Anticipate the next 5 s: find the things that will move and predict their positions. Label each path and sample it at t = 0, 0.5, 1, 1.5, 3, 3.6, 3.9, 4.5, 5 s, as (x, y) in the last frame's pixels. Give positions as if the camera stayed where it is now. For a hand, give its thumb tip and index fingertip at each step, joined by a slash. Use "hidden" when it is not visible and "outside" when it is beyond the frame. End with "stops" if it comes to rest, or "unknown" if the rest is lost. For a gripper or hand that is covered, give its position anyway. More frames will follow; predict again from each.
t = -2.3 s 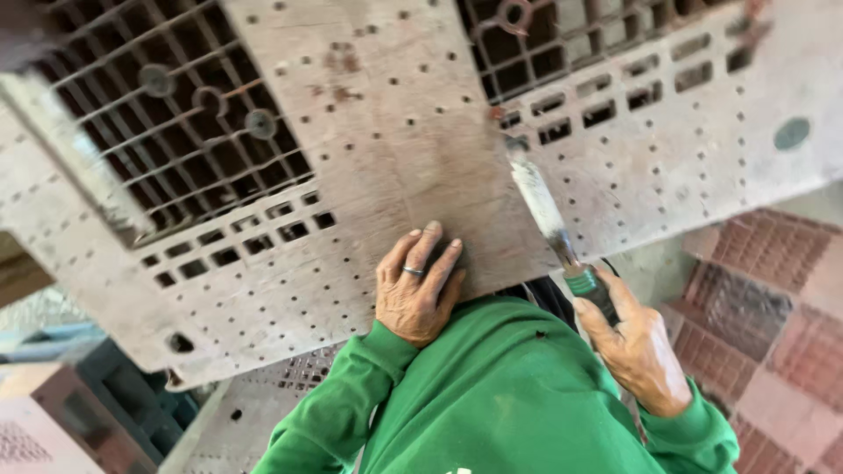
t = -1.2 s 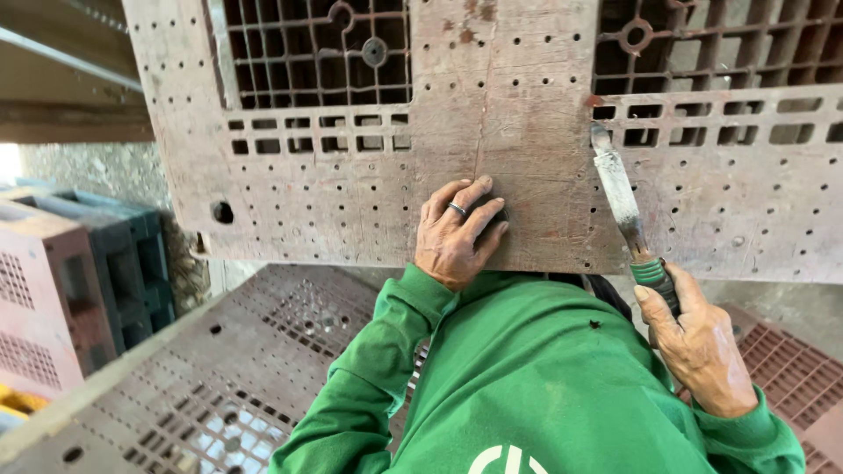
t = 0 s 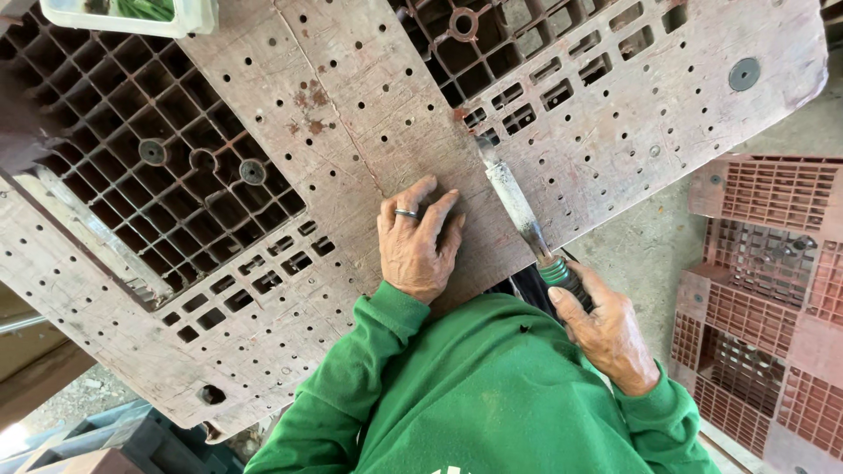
green-handled soldering iron: (536, 241) (556, 229) (577, 209) (638, 172) (641, 139) (657, 132) (646, 138) (651, 146) (642, 152)
left hand: (458, 221)/(452, 194) (460, 216)/(455, 192) (461, 218)/(453, 200) (497, 206)/(463, 182) (476, 198)/(454, 187) (480, 197)/(459, 187) (481, 193)/(459, 183) (451, 179)/(435, 174) (396, 138)/(359, 125)
right hand: (554, 295)/(558, 269) (585, 279)/(592, 248) (617, 247)/(616, 212) (694, 204)/(688, 167) (709, 161)/(688, 122) (730, 153)/(701, 125) (721, 158)/(695, 129) (724, 168)/(699, 128) (710, 175)/(691, 131)

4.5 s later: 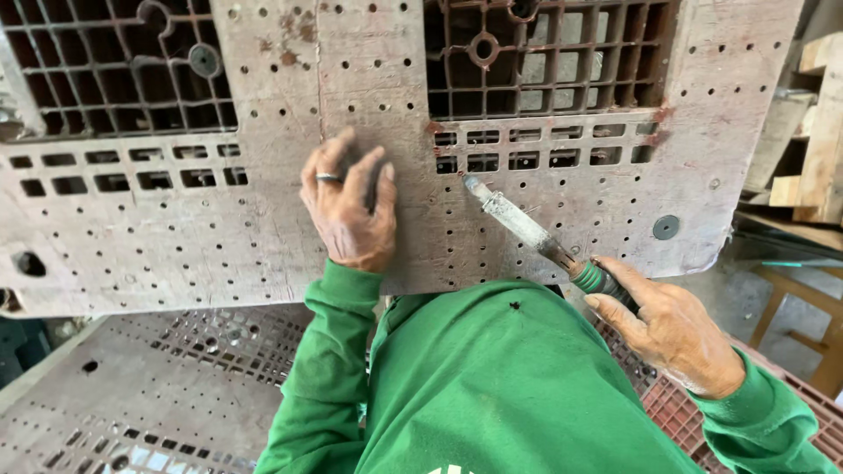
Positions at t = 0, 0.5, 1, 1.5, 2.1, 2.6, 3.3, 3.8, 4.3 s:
green-handled soldering iron: (557, 253) (549, 253) (560, 228) (568, 209) (563, 228) (559, 235) (563, 231) (550, 224) (557, 241)
left hand: (391, 166)/(380, 151) (369, 94)/(343, 55) (387, 188)/(354, 163) (397, 205)/(357, 185) (392, 203)/(355, 185) (367, 161)/(355, 152) (394, 48)/(380, 29) (388, 46)/(371, 29) (388, 42)/(371, 28)
right hand: (593, 303)/(596, 262) (581, 302)/(590, 261) (600, 262)/(596, 221) (622, 239)/(607, 206) (614, 265)/(589, 278) (616, 265)/(583, 291) (614, 288)/(599, 274) (585, 274)/(579, 224) (595, 299)/(587, 245)

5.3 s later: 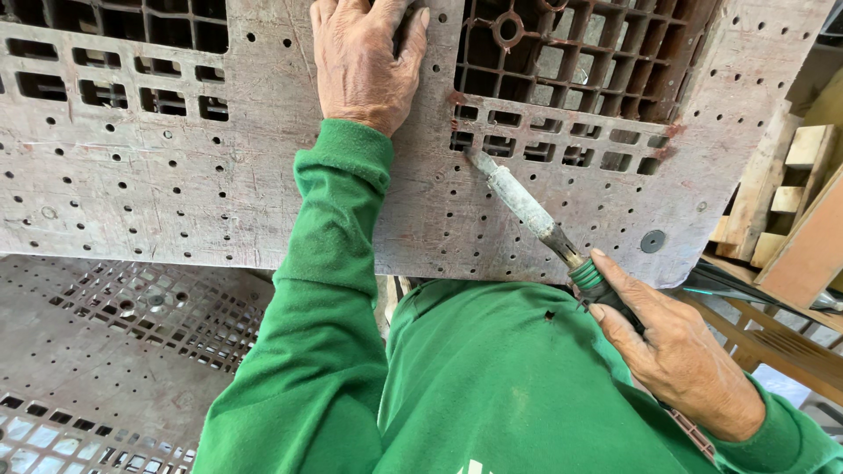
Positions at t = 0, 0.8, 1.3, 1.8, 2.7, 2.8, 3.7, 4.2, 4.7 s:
green-handled soldering iron: (561, 245) (572, 244) (568, 243) (574, 213) (520, 237) (521, 238) (508, 223) (514, 220) (524, 203)
right hand: (596, 317)/(596, 250) (602, 315)/(607, 255) (599, 318)/(602, 251) (672, 308)/(633, 242) (532, 312)/(552, 243) (533, 309)/(554, 243) (519, 310)/(542, 250) (522, 303)/(547, 237) (532, 287)/(557, 219)

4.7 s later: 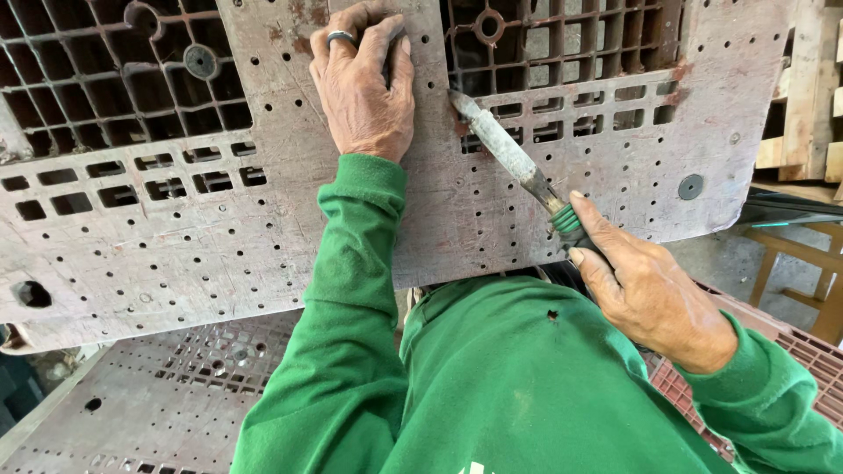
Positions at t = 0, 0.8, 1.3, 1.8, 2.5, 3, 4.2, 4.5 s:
green-handled soldering iron: (544, 192) (540, 186) (540, 212) (552, 206) (585, 218) (557, 186) (558, 167) (586, 164)
left hand: (408, 43)/(401, 24) (406, 44)/(398, 22) (407, 40)/(400, 22) (409, 36)/(402, 18) (414, 35)/(407, 16) (416, 30)/(407, 12) stops
right hand: (576, 264)/(579, 196) (574, 263)/(577, 198) (574, 278)/(575, 212) (581, 276)/(586, 211) (625, 298)/(618, 229) (664, 254)/(605, 203) (653, 229)/(601, 187) (638, 242)/(621, 178)

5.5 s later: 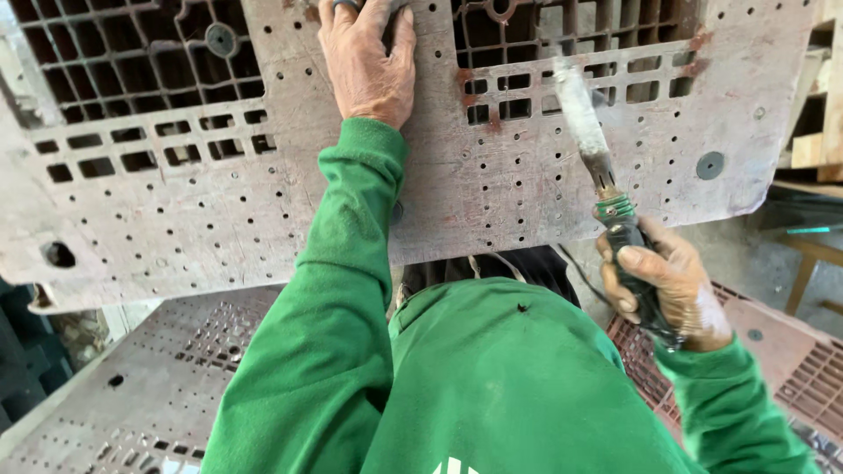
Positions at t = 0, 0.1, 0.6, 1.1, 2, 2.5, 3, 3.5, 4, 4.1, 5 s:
green-handled soldering iron: (602, 175) (604, 176) (582, 198) (600, 156) (585, 67) (582, 34) (621, 75) (610, 100) (614, 101) (617, 98) (474, 172)
left hand: (406, 10)/outside (405, 14)/outside (414, 206)/(391, 181) (420, 197)/(399, 174) (426, 191)/(401, 175) (429, 187)/(403, 171) (429, 191)/(404, 175) (428, 191)/(404, 173) (426, 191)/(402, 174) (427, 191)/(403, 174) (352, 262)/(307, 216)
right hand: (624, 250)/(609, 238) (623, 256)/(611, 248) (638, 260)/(620, 203) (676, 221)/(650, 150) (718, 33)/(629, 43) (685, 8)/(622, 14) (739, 93)/(689, 50) (712, 124)/(665, 78) (713, 129)/(659, 77) (710, 130)/(663, 77) (516, 258)/(471, 219)

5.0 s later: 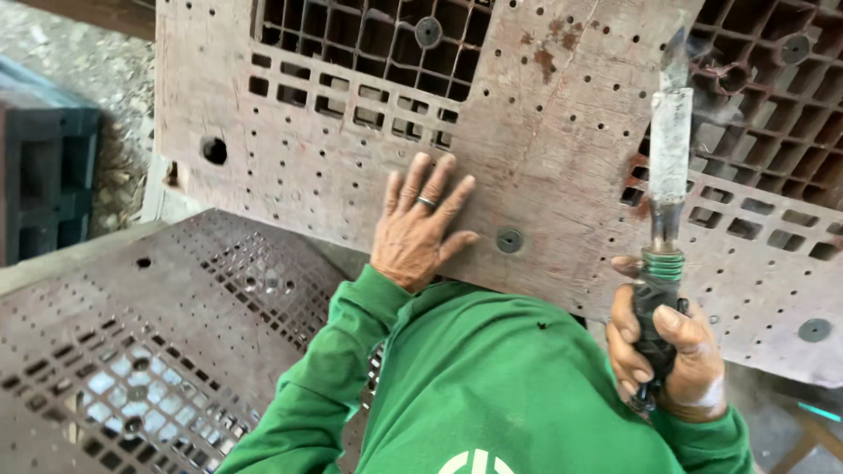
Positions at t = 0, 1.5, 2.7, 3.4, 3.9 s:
green-handled soldering iron: (665, 226) (498, 204) (465, 215) (439, 204) (434, 234)
left hand: (473, 237)/(466, 178) (451, 68)/(429, 68) (446, 71)/(422, 94) (458, 91)/(433, 92) (470, 109)/(446, 104)
right hand: (667, 317)/(622, 263) (492, 259)/(522, 221) (458, 268)/(487, 232) (407, 249)/(449, 229) (394, 273)/(433, 264)

